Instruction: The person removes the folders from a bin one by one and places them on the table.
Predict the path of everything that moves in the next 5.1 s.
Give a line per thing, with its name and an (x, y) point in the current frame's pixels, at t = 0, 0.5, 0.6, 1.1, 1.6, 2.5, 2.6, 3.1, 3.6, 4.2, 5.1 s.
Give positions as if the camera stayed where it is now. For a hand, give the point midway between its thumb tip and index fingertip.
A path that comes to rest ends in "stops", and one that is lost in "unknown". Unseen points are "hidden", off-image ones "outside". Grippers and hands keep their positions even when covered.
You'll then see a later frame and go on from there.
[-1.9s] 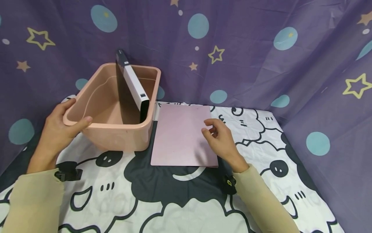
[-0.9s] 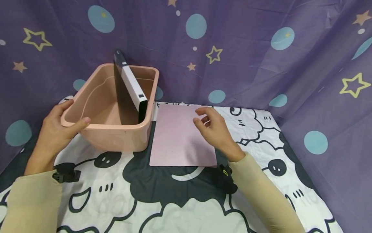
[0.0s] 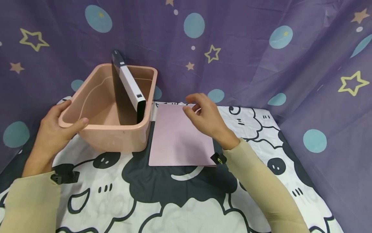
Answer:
right hand: (180, 104) (176, 99) (174, 97) (164, 91) (151, 87) (137, 85) (135, 86) (129, 87) (125, 92) (124, 93) (134, 95)

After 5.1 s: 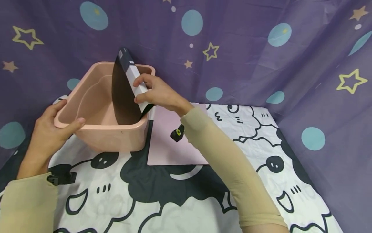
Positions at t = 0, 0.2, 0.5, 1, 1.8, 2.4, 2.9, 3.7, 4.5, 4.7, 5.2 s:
black folder with white spine label: (128, 91) (130, 89) (132, 89) (132, 90) (137, 87) (136, 88) (136, 87) (140, 86) (140, 87) (142, 87) (142, 89)
right hand: (131, 94) (134, 92) (138, 91) (137, 91) (147, 87) (149, 87) (149, 85) (156, 83) (156, 84) (159, 84) (159, 88)

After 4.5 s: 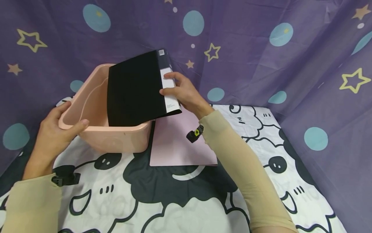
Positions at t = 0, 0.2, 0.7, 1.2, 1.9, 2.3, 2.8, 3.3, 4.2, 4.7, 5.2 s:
black folder with white spine label: (142, 89) (144, 88) (144, 90) (147, 90) (156, 89) (161, 89) (170, 89) (177, 90) (192, 95) (202, 98) (208, 103)
right hand: (157, 85) (160, 85) (161, 89) (165, 87) (175, 85) (181, 84) (192, 85) (200, 87) (216, 93) (225, 97) (230, 102)

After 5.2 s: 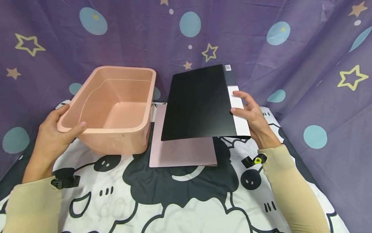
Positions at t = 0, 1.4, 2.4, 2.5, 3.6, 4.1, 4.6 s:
black folder with white spine label: (205, 104) (226, 112) (236, 118) (237, 119) (244, 122) (248, 124) (248, 127)
right hand: (228, 102) (249, 111) (257, 117) (258, 117) (265, 119) stops

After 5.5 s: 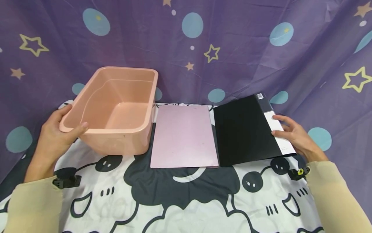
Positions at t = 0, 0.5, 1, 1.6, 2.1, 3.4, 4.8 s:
black folder with white spine label: (251, 131) (251, 132) (251, 133) (250, 134) (249, 135) stops
right hand: (267, 125) (269, 129) (269, 131) (268, 134) (268, 136) (264, 140) (267, 137)

